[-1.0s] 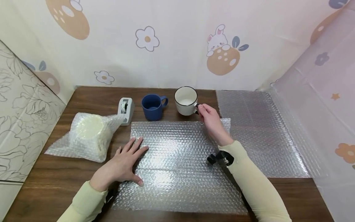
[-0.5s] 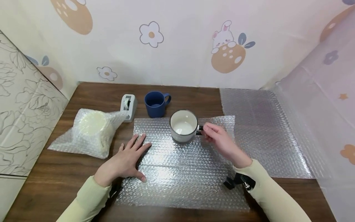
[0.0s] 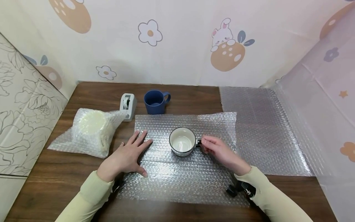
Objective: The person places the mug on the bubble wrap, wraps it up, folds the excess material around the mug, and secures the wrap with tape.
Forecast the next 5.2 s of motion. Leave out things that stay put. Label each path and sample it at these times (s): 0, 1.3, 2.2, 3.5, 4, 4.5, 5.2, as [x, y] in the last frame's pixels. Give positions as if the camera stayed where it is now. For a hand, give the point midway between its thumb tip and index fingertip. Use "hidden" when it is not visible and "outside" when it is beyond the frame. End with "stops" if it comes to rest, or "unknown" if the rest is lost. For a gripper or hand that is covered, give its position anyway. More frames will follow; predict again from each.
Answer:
left hand: [155, 158] [149, 139] [140, 122] [173, 134] [188, 144] [186, 150] [176, 148]

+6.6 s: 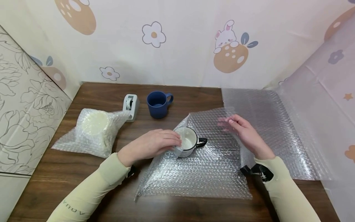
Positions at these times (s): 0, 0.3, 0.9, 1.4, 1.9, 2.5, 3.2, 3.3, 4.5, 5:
bubble wrap sheet: [266, 133] [267, 135] [264, 140] [263, 143] [277, 142] [272, 143] stops
right hand: [232, 122] [229, 128] [208, 149] [207, 136] [227, 137] [226, 146] [205, 144] [202, 145] [199, 146] [195, 149]

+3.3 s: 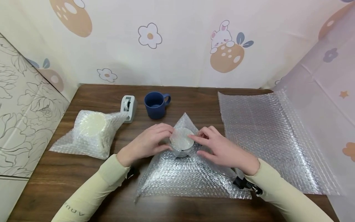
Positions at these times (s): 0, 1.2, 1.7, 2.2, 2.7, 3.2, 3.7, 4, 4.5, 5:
bubble wrap sheet: [184, 163] [183, 165] [182, 164] [182, 164] [181, 164] [182, 164] [185, 163] [188, 162] [190, 161] [192, 163]
left hand: [178, 145] [185, 149] [184, 149] [181, 148] [152, 158] [155, 174] [159, 160] [173, 146] [182, 140] [187, 151]
right hand: [199, 145] [196, 146] [192, 149] [189, 151] [189, 151] [189, 152] [189, 152] [190, 152] [198, 153] [194, 150]

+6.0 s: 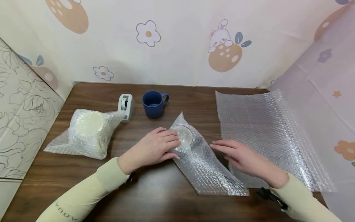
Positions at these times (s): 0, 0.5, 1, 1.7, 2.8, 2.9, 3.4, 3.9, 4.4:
bubble wrap sheet: [196, 160] [197, 160] [197, 153] [191, 149] [185, 145] [185, 145] [185, 146] [184, 146] [182, 145]
left hand: [185, 152] [186, 152] [189, 150] [188, 149] [186, 145] [185, 145] [182, 145] [181, 143] [160, 127]
right hand: [225, 152] [229, 175] [229, 171] [207, 149] [191, 131] [191, 132] [195, 130] [189, 127] [189, 124]

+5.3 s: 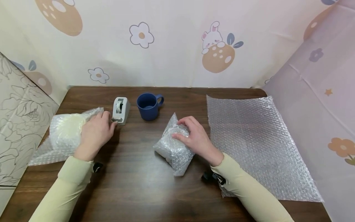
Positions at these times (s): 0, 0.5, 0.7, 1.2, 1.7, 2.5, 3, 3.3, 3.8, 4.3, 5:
strip of clear tape: hidden hidden hidden hidden [116, 110] [116, 115] [116, 122] stops
left hand: [116, 121] [121, 114] [120, 115] [121, 116] [117, 113] [118, 127] [119, 131] [122, 130] [124, 132] [123, 129] [121, 128]

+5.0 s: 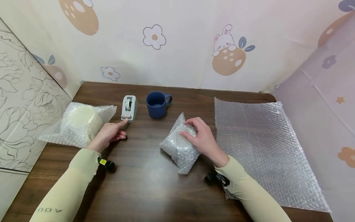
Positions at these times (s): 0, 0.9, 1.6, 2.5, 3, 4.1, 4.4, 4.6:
strip of clear tape: [126, 121] [152, 129] [175, 136] [178, 130] [179, 129] [174, 128] stops
left hand: [131, 125] [149, 133] [173, 139] [175, 131] [177, 130] [168, 129] [170, 133] [175, 134]

